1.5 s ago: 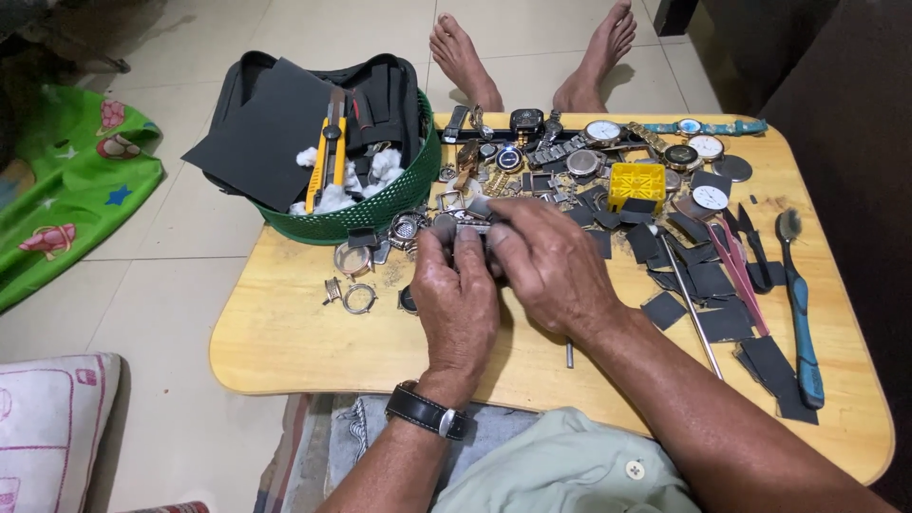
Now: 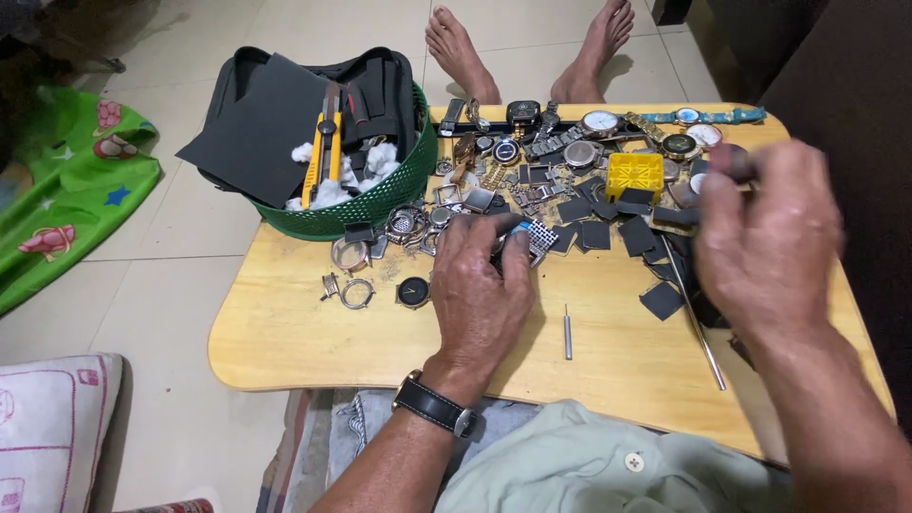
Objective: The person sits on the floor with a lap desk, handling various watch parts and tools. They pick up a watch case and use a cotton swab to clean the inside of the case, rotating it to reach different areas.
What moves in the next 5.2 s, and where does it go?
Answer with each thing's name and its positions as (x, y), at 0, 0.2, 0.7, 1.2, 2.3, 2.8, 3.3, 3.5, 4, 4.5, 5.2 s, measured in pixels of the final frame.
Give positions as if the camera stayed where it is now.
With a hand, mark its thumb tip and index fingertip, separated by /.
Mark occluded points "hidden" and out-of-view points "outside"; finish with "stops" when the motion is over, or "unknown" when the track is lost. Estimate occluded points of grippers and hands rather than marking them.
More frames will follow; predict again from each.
pink tweezers: hidden hidden hidden (436, 145) (548, 220) (606, 191) (633, 182) (637, 180) (655, 174) (642, 175) (621, 186)
small white cotton wad: hidden hidden hidden (416, 150) hidden (584, 181) (608, 166) (612, 164) (631, 155) (617, 159) (595, 169)
black square watch case: (523, 113) (523, 113) (523, 113) (523, 113) (523, 113) hidden hidden hidden hidden hidden (561, 178)
silver watch with mesh band: (522, 234) (523, 247) (501, 259) (493, 248) (521, 258) (560, 244) (560, 244) (560, 244) (560, 244) (560, 244) hidden
left hand: (519, 240)/(516, 225) (511, 238)/(514, 227) (486, 241)/(491, 214) (409, 200)/(424, 189) (503, 194)/(491, 192) (578, 121)/(576, 123) (616, 126)/(585, 120) (619, 113)/(607, 104) (618, 93)/(607, 100) (534, 100)/(502, 59) (560, 171)/(552, 168)
right hand: (712, 177)/(722, 182) (497, 172)/(513, 180) (408, 176)/(385, 179) (451, 167)/(451, 149) (537, 227)/(535, 201) (609, 216)/(616, 202) (626, 207)/(632, 195) (629, 205)/(637, 190) (643, 199)/(653, 190) (631, 202)/(639, 191) (620, 200)/(628, 189)

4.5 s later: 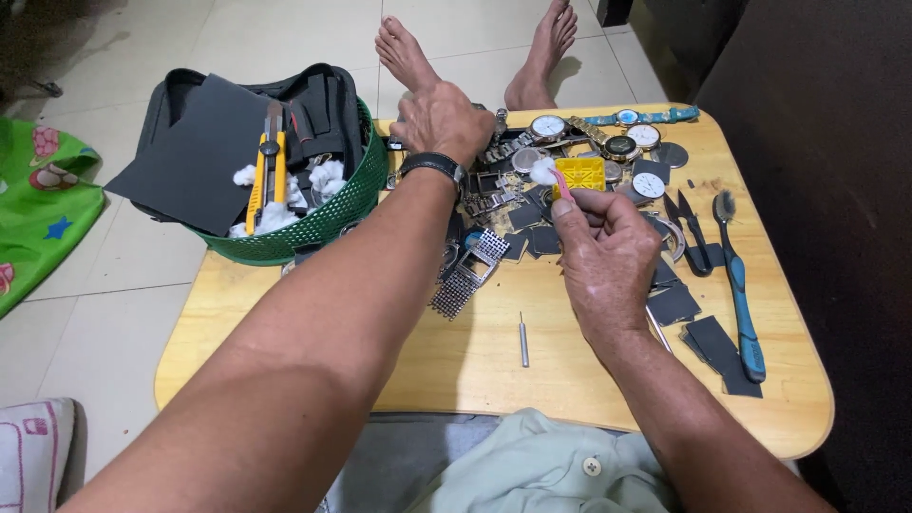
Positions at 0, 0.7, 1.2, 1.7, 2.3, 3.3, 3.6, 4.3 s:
pink tweezers: (563, 187) (545, 197) (525, 232) (525, 237) (530, 223) (525, 230) stops
small white cotton wad: (543, 171) (522, 182) (495, 212) (489, 214) (504, 209) (489, 214) (500, 213) (493, 216)
black square watch case: hidden (494, 192) (484, 215) (491, 224) (489, 216) (495, 225) (503, 232) (483, 220)
left hand: (470, 114)/(436, 74) (491, 185)/(486, 181) (486, 221)/(480, 192) (471, 214)/(484, 197) (487, 224)/(465, 181) (478, 222)/(493, 199) (488, 225)/(496, 192) (507, 241)/(484, 193)
right hand: (559, 211)/(567, 200) (548, 210)/(555, 199) (528, 240)/(528, 225) (519, 247)/(521, 229) (542, 236)/(539, 220) (525, 250)/(531, 226) (530, 246)/(533, 225) (529, 246)/(526, 229)

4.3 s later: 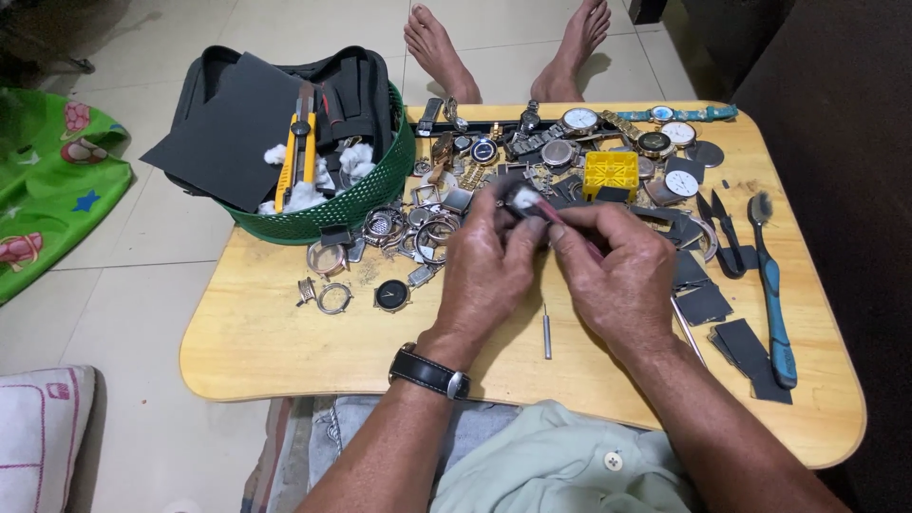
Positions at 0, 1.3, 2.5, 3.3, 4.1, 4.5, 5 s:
left hand: (541, 223)/(519, 174) (540, 221)/(510, 171) (541, 225)/(515, 179) (534, 228)/(508, 183) (531, 223)/(499, 179) stops

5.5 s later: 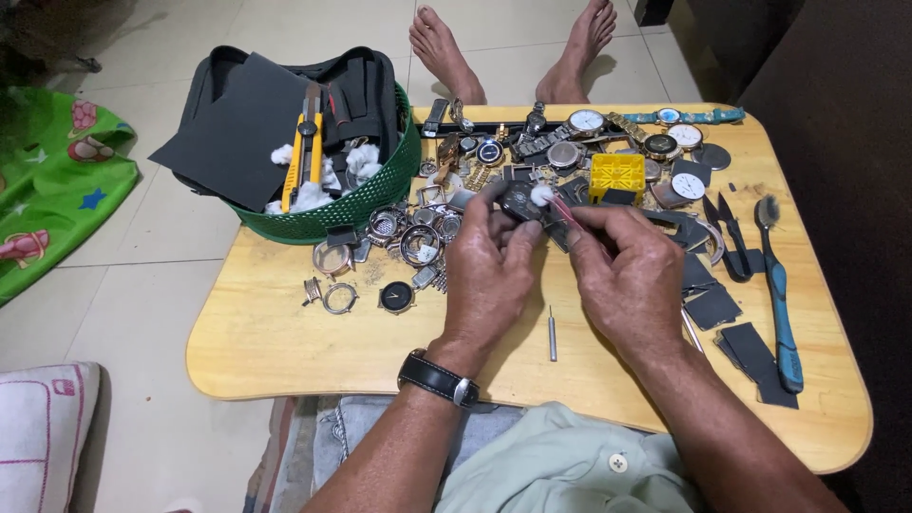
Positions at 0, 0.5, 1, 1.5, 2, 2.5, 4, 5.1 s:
black square watch case: (523, 201) (525, 207) (542, 217) (519, 204) (542, 215) (517, 202) (542, 213) (543, 215)
left hand: (534, 226)/(504, 179) (533, 228)/(507, 184) (553, 240)/(527, 193) (533, 225)/(500, 186) (556, 239)/(527, 193) (534, 223)/(498, 185) (555, 235)/(527, 191) (560, 237)/(533, 193)

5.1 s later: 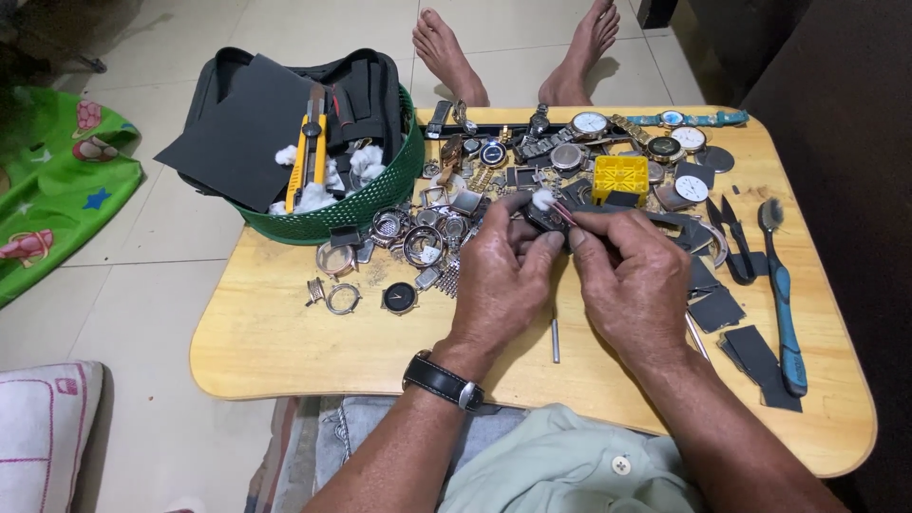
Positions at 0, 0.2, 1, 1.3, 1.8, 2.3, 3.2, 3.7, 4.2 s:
pink tweezers: (564, 215) (568, 211) (559, 224) (571, 217) (573, 216) (569, 218) (557, 224) (566, 218) (583, 214)
small white cotton wad: (543, 200) (547, 195) (535, 208) (548, 203) (553, 202) (546, 202) (535, 210) (544, 203) (563, 199)
black square watch case: (543, 215) (543, 213) (522, 203) (530, 206) (553, 220) (550, 221) (537, 208) (541, 213) (547, 214)
left hand: (560, 237)/(533, 193) (556, 238)/(528, 192) (537, 227)/(505, 187) (542, 227)/(508, 188) (559, 243)/(534, 198) (560, 243)/(538, 200) (550, 233)/(521, 190) stops
right hand: (581, 234)/(571, 216) (585, 232)/(576, 214) (578, 239)/(566, 223) (591, 236)/(579, 219) (591, 236)/(581, 220) (588, 236)/(576, 221) (578, 239)/(567, 226) (588, 235)/(574, 221) (601, 234)/(592, 218)

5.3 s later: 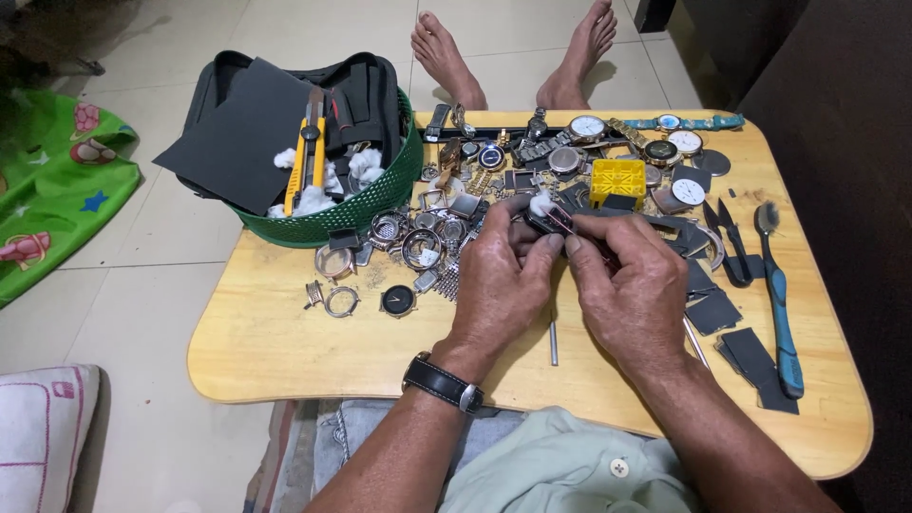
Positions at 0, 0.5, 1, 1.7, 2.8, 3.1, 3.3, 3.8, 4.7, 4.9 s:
black square watch case: (546, 219) (540, 214) (526, 206) (553, 220) (547, 218) (548, 214) (551, 217) (542, 217) stops
left hand: (559, 240)/(535, 199) (550, 239)/(526, 199) (538, 226)/(505, 190) (563, 245)/(537, 198) (515, 215)/(514, 194) (515, 212)/(526, 203) (519, 207)/(531, 205) (519, 201)/(526, 198) stops

